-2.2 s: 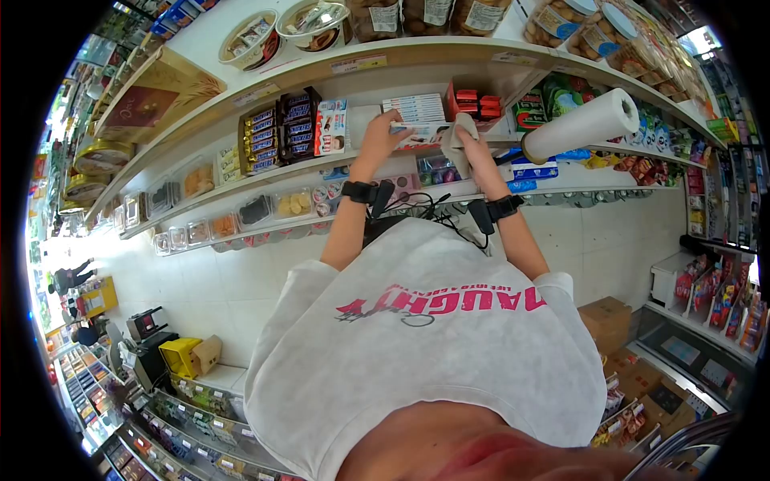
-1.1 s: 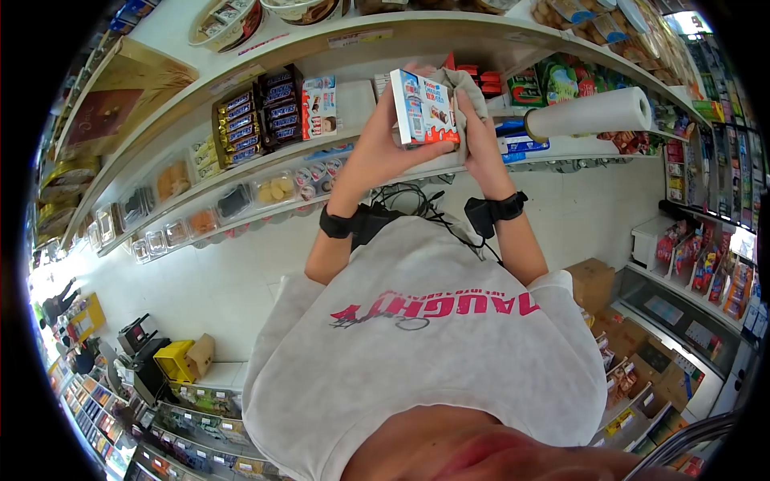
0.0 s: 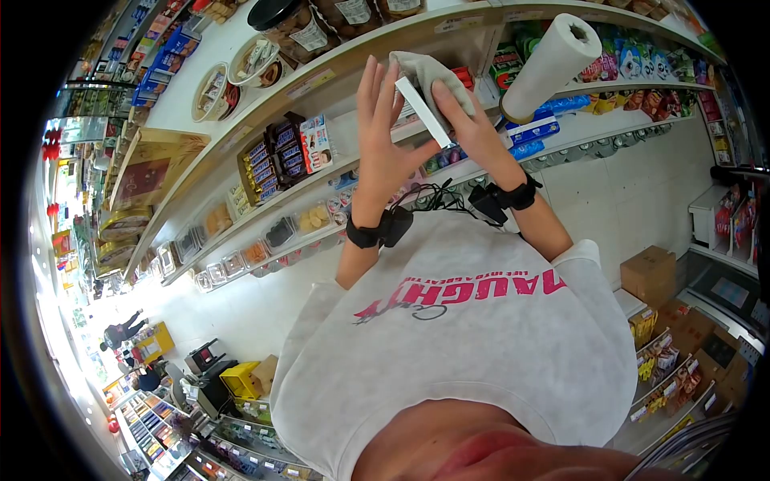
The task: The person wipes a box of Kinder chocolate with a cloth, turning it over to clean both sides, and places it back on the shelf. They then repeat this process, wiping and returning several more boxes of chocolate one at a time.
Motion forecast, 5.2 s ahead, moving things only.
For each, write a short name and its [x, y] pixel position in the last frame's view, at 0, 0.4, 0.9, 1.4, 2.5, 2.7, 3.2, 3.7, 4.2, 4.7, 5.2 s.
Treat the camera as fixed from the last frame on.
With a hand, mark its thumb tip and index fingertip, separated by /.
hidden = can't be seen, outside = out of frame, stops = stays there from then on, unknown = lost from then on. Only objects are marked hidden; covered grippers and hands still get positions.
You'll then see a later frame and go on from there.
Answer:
grey cleaning cloth: [431, 79] [433, 81] [447, 85] [438, 91] [453, 91] [452, 93] [430, 126] [456, 99] [501, 96] [447, 118] [411, 120]
Kinder chocolate box: [423, 113] [425, 115] [431, 121] [426, 124] [415, 116] [413, 112] [396, 111] [424, 132] [424, 100] [411, 120] [413, 151]
left hand: [446, 136]/[397, 64] [445, 138]/[393, 62] [456, 139]/[386, 61] [454, 139]/[366, 65] [456, 143]/[399, 79] [455, 142]/[402, 79] [448, 148]/[398, 75] [465, 163]/[413, 92] [396, 109]/[371, 80] [384, 104]/[405, 98] [374, 113]/[400, 100]
right hand: [436, 87]/[416, 77] [439, 93]/[421, 77] [461, 99]/[438, 78] [452, 110]/[433, 79] [456, 94]/[450, 88] [449, 95]/[445, 96] [441, 148]/[422, 104] [452, 111]/[440, 102] [486, 98]/[481, 84] [456, 140]/[450, 98] [408, 144]/[403, 98]

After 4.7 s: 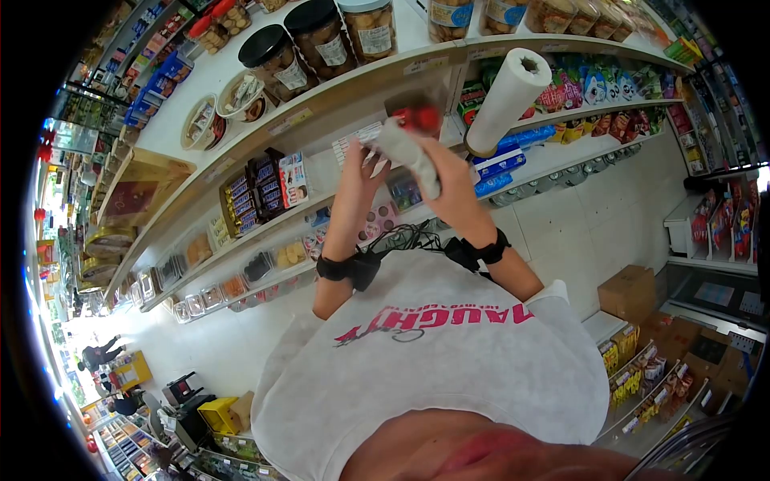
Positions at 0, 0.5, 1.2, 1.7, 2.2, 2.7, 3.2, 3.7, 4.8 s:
grey cleaning cloth: [407, 153] [375, 155] [428, 123] [442, 121] [402, 143] [392, 154] [430, 137] [372, 187] [295, 188]
Kinder chocolate box: [378, 156] [379, 185] [415, 181] [403, 155] [359, 122] [368, 156] [407, 187] [343, 174] [289, 176]
left hand: [353, 141]/[373, 136] [344, 150]/[368, 138] [417, 188]/[408, 141] [399, 164]/[381, 127] [373, 147]/[344, 122] [359, 142]/[395, 136] [404, 170]/[403, 164] [330, 162]/[333, 163] [286, 189]/[278, 179]
right hand: [415, 172]/[409, 134] [373, 177]/[369, 136] [420, 136]/[427, 123] [431, 123]/[427, 113] [397, 160]/[402, 132] [385, 166]/[394, 126] [420, 139]/[421, 127] [359, 198]/[364, 183] [302, 204]/[298, 179]

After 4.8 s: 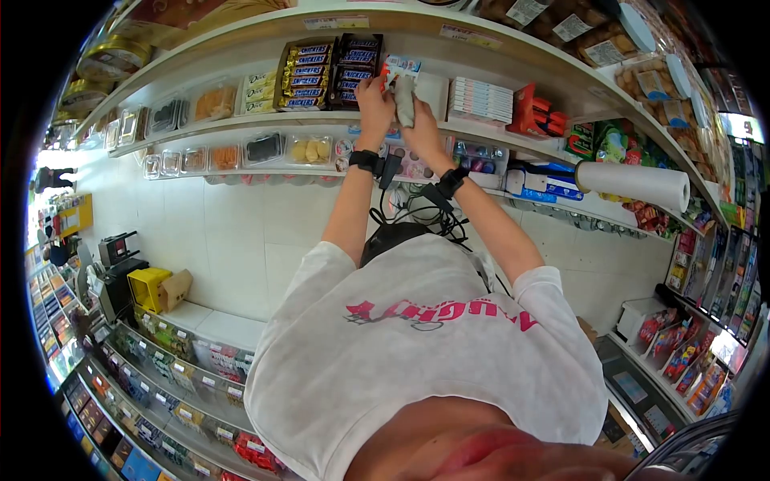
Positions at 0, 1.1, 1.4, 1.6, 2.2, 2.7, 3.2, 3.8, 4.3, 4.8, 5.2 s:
grey cleaning cloth: [404, 99] [496, 137] [513, 149] [504, 149] [510, 142] [549, 128] [535, 133] [453, 123] [457, 116] [482, 132] [575, 144]
Kinder chocolate box: [478, 120] [478, 120] [478, 120] [478, 120] [485, 118] [494, 104] [484, 125] [498, 111] [502, 129] [505, 121] [524, 148]
left hand: [387, 92]/[385, 76] [454, 113]/[448, 104] [474, 113]/[458, 97] [471, 109]/[450, 101] [482, 117]/[467, 113] [494, 91]/[481, 79] [475, 107]/[475, 100] [423, 83]/[464, 85] [417, 90]/[462, 92] [452, 95]/[483, 98] [539, 147]/[536, 136]
right hand: [401, 120]/[413, 91] [500, 131]/[502, 125] [519, 144]/[515, 137] [512, 141]/[510, 131] [510, 135]/[507, 123] [558, 125]/[552, 115] [529, 126]/[523, 119] [442, 146]/[459, 103] [448, 129]/[463, 107] [470, 155]/[493, 117] [567, 150]/[561, 133]

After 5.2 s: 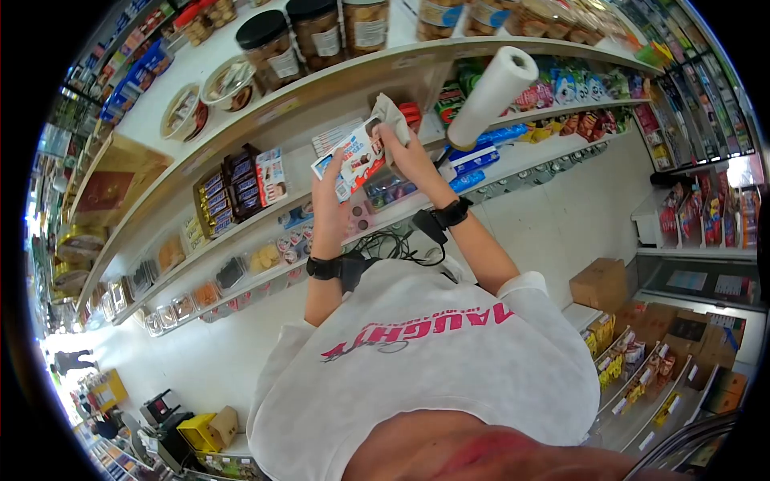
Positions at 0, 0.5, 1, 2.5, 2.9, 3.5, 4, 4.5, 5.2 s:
grey cleaning cloth: [390, 120] [466, 140] [460, 188] [453, 145] [436, 136] [443, 139] [437, 171] [426, 168] [399, 162]
Kinder chocolate box: [351, 159] [418, 140] [434, 152] [426, 134] [421, 186] [422, 180] [393, 153] [379, 139] [350, 151]
left hand: [336, 153]/[341, 144] [388, 138]/[395, 129] [413, 137]/[437, 139] [435, 137]/[420, 121] [414, 140]/[426, 148] [413, 139]/[425, 148] [381, 126]/[391, 133] [374, 141]/[375, 141] [341, 164]/[331, 150]
right hand: [379, 132]/[377, 122] [462, 134]/[451, 120] [460, 202]/[454, 167] [439, 161]/[440, 140] [431, 143]/[436, 119] [433, 144]/[433, 129] [427, 168]/[422, 156] [417, 155]/[407, 146] [387, 158]/[388, 150]

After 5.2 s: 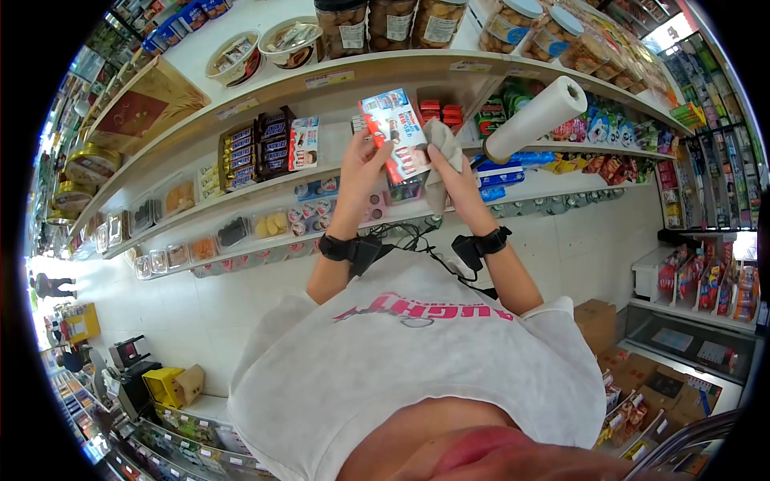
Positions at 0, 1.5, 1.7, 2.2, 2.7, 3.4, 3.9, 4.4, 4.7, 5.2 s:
grey cleaning cloth: [442, 156] [309, 152] [313, 150] [330, 144] [408, 136] [419, 138] [407, 134] [370, 143] [350, 138] [401, 144]
Kinder chocolate box: [396, 135] [310, 136] [307, 136] [303, 136] [302, 143] stops
Kinder chocolate box: hidden [379, 139] [379, 139] [379, 139] [379, 139] [378, 134] [375, 142] [350, 152] [343, 164] [349, 141]
left hand: [390, 144]/[380, 129] [299, 153]/[291, 144] [297, 153]/[288, 143] [296, 138]/[289, 129] [364, 144]/[360, 139] [366, 136]/[357, 131] [364, 122]/[362, 119] [353, 148]/[350, 143] [345, 158]/[345, 148] [329, 129]/[334, 130]
right hand: [433, 150]/[433, 143] [300, 157]/[306, 158] [305, 155]/[311, 154] [323, 150]/[328, 146] [400, 132]/[406, 129] [421, 126]/[419, 127] [397, 131]/[399, 132] [362, 133]/[364, 132] [343, 139]/[348, 128] [394, 135]/[387, 135]

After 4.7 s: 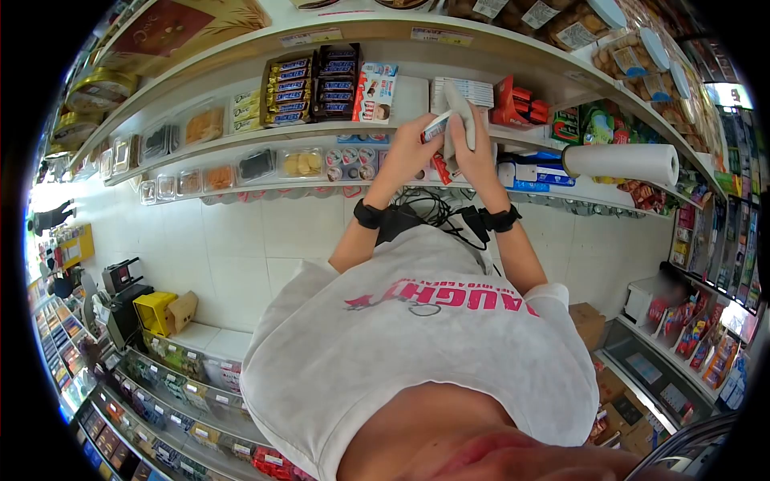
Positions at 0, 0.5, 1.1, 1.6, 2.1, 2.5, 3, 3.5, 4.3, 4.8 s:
grey cleaning cloth: [458, 118] [512, 145] [553, 189] [597, 164] [601, 177] [623, 192] [625, 200] [549, 199] [573, 172] [586, 168]
Kinder chocolate box: [438, 142] [461, 124] [558, 155] [568, 213] [573, 206] [584, 208] [606, 196] [553, 160] [553, 219] [560, 202]
left hand: [443, 136]/[443, 123] [447, 106]/[446, 106] [549, 137]/[559, 147] [580, 219]/[582, 190] [578, 214]/[582, 192] [583, 212]/[587, 184] [559, 160]/[550, 168] [532, 140]/[553, 151] [568, 163]/[569, 178] [574, 177]/[571, 184]
right hand: [454, 119]/[456, 104] [511, 135]/[497, 127] [548, 201]/[569, 172] [594, 173]/[590, 163] [598, 184]/[590, 171] [618, 201]/[613, 187] [616, 206]/[628, 196] [544, 213]/[567, 178] [567, 182]/[578, 163] [589, 170]/[584, 160]

